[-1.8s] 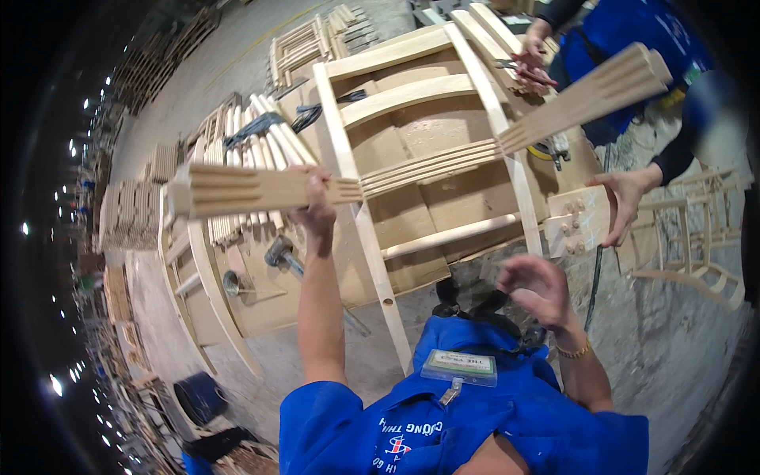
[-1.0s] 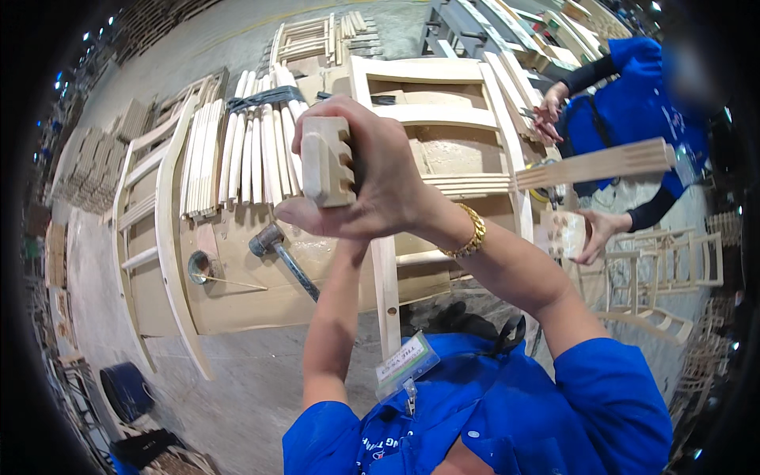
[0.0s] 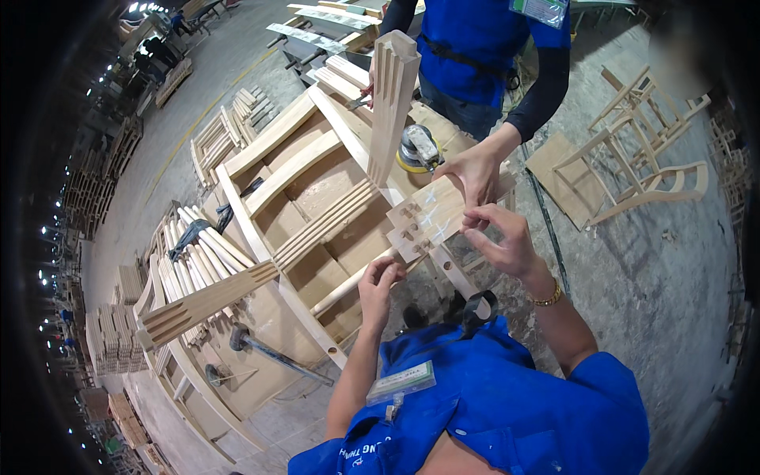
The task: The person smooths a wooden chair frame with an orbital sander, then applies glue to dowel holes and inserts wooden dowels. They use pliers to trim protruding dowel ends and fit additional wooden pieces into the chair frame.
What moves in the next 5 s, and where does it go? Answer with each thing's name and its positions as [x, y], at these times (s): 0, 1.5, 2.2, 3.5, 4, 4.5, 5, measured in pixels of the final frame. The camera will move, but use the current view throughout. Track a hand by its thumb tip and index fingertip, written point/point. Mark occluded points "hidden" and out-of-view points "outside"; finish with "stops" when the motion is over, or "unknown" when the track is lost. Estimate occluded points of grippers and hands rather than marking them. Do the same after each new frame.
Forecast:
flat wooden block with dowel pegs: [430, 234] [293, 318] [291, 350] [311, 305] [302, 296] [315, 302] [334, 314]
red-handled pliers: [361, 101] [361, 101] [343, 188] [397, 277] [421, 312] [413, 320] [427, 282]
left hand: [393, 266]/[393, 259] [265, 368]/[229, 333] [290, 347]/[260, 338] [285, 291]/[299, 274] [263, 287]/[288, 271] [287, 309]/[315, 282] [296, 310]/[336, 297]
right hand: [469, 232]/[467, 212] [339, 305]/[316, 273] [346, 184]/[332, 194] [414, 258]/[381, 253] [424, 297]/[413, 296] [416, 313]/[412, 310] [432, 305]/[424, 284]

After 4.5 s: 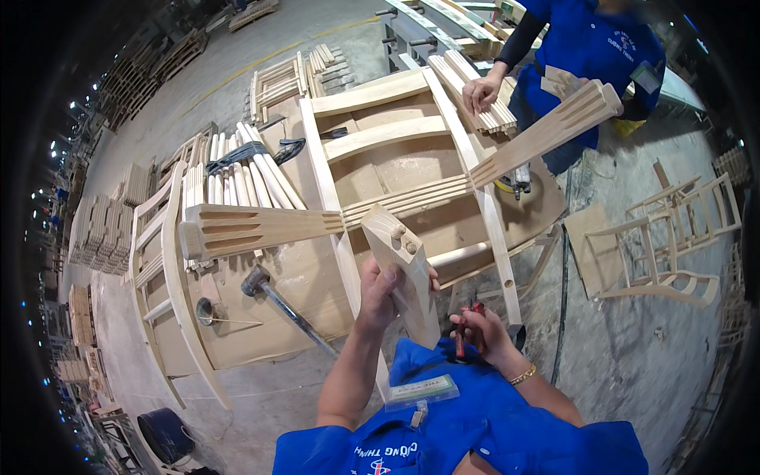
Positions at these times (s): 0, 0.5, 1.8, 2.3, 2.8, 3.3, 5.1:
flat wooden block with dowel pegs: [404, 273] [420, 292] [442, 313] [440, 319] [410, 310] [423, 311] [446, 321]
red-handled pliers: [468, 324] [500, 291] [510, 287] [504, 303] [548, 276] [488, 294] [490, 289]
left hand: [388, 270]/[415, 252] [392, 274]/[434, 275] [441, 308]/[450, 285] [442, 321]/[449, 290] [388, 303]/[418, 291] [410, 309]/[430, 286] [421, 309]/[471, 307]
right hand: [466, 319]/[458, 315] [491, 314]/[488, 293] [553, 308]/[543, 291] [532, 327]/[531, 316] [525, 305]/[513, 294] [516, 301]/[507, 291] [536, 281]/[536, 266]

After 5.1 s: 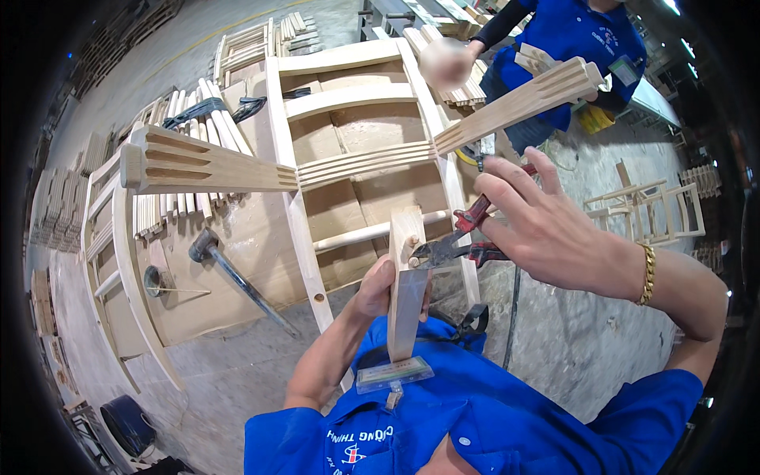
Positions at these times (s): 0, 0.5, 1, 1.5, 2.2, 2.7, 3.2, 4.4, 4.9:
flat wooden block with dowel pegs: [406, 280] [406, 282] [398, 280] [402, 276] [404, 290] [393, 280] [369, 268] [382, 292] [383, 296]
red-handled pliers: [458, 242] [460, 248] [460, 243] [469, 237] [472, 271] [516, 222] [462, 262] [441, 284] [434, 302]
left hand: [379, 265]/[432, 267] [382, 265]/[427, 275] [378, 259]/[423, 269] [387, 260]/[425, 260] [395, 293]/[431, 273] [376, 268]/[413, 252] [373, 282]/[379, 246] [421, 313]/[404, 270] [417, 318]/[404, 286]
right hand: [505, 240]/[505, 224] [508, 247]/[511, 236] [492, 254]/[489, 244] [514, 238]/[495, 218] [507, 275]/[506, 259] [485, 258]/[477, 249] [487, 277]/[480, 262] [501, 304]/[499, 280] [480, 330]/[478, 312]

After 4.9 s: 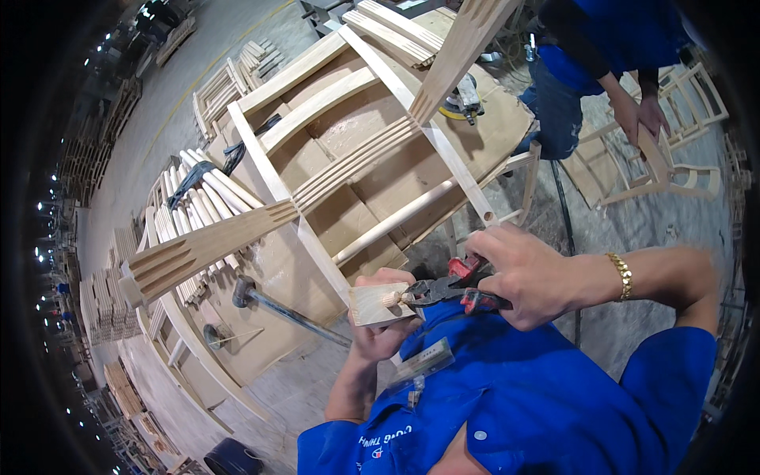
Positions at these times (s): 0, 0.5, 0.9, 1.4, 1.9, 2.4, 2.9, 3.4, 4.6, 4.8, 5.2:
flat wooden block with dowel pegs: [382, 305] [379, 311] [397, 269] [467, 206] [648, 328] [664, 301] hidden hidden hidden hidden hidden
red-handled pliers: [454, 286] [443, 280] [497, 155] [480, 126] stops
round wooden rod: hidden hidden hidden hidden hidden hidden hidden hidden [219, 275] [258, 349] [446, 386]
round wooden rod: hidden hidden hidden hidden hidden hidden hidden hidden [215, 279] [249, 350] [308, 358]
left hand: [424, 316]/[401, 288] [417, 325]/[382, 277] [354, 244]/[343, 211] [459, 164]/[470, 142] [407, 199]/[417, 200] [396, 221]/[420, 233] [406, 255]/[430, 260] [460, 325]/[462, 320] [242, 419]/[243, 412] [268, 398]/[270, 385] [329, 400]/[328, 380]
right hand: [502, 308]/[496, 290] [496, 288]/[475, 271] [491, 162]/[490, 156] [469, 260]/[468, 232] [647, 316]/[640, 316] [670, 291]/[664, 282] [600, 239]/[589, 231] [414, 294]/[399, 278] [238, 302]/[231, 267] [296, 401]/[293, 377] [392, 418]/[397, 398]

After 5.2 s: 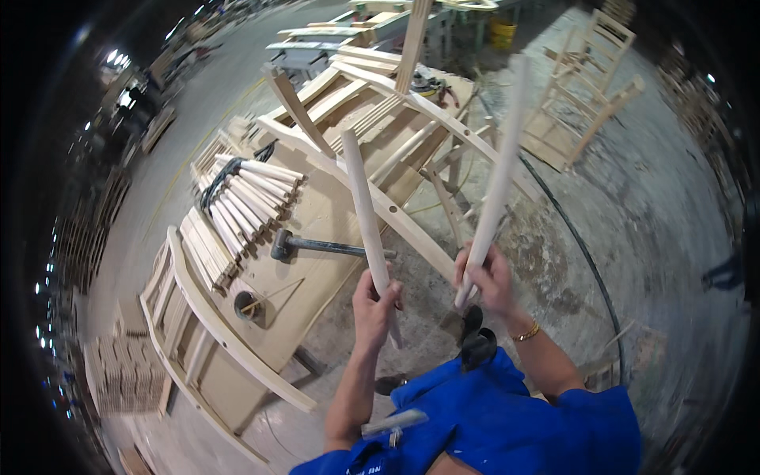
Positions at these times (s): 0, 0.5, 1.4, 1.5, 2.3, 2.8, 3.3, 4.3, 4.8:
round wooden rod: [496, 184] [499, 152] [428, 124] [427, 123] [388, 159] [390, 160] [390, 181] [384, 177] [387, 168]
round wooden rod: [370, 232] [366, 195] [364, 300] [364, 300] [346, 312] [347, 312] [355, 314] [364, 323] [371, 300]
left hand: [399, 284]/[392, 266] [400, 234]/[383, 225] [398, 301]/[392, 303] [397, 301]/[392, 304] [376, 316]/[373, 317] [377, 315]/[372, 316] [384, 317]/[380, 317] [395, 325]/[389, 325] [416, 308]/[397, 296]
right hand: [470, 268]/[466, 244] [470, 180]/[464, 163] [411, 179]/[402, 168] [410, 183]/[400, 174] [399, 132]/[349, 90] [409, 114]/[394, 92] [413, 122]/[383, 124] [367, 132]/[377, 110] [418, 106]/[385, 97]

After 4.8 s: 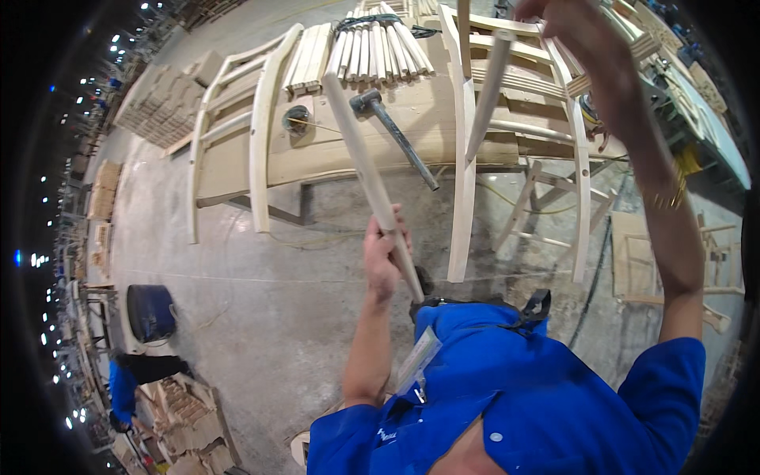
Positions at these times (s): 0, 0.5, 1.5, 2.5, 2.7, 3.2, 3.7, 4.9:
round wooden rod: [374, 190] [565, 188] [560, 110] [613, 136] [600, 137] [563, 137] [602, 173] [627, 161]
left hand: [397, 232]/[396, 210] [596, 260]/[597, 234] [586, 40]/[588, 74] [675, 131]/[665, 141] [672, 138]/[661, 143] [635, 155]/[636, 142] [633, 174]/[629, 140] [395, 237]/[398, 229]
right hand: [538, 57]/[521, 34] [626, 247]/[621, 226] [577, 154]/[562, 145] [613, 228]/[605, 221] [615, 219]/[607, 211] [593, 206]/[586, 200] [581, 221]/[576, 216] [506, 306]/[506, 307]

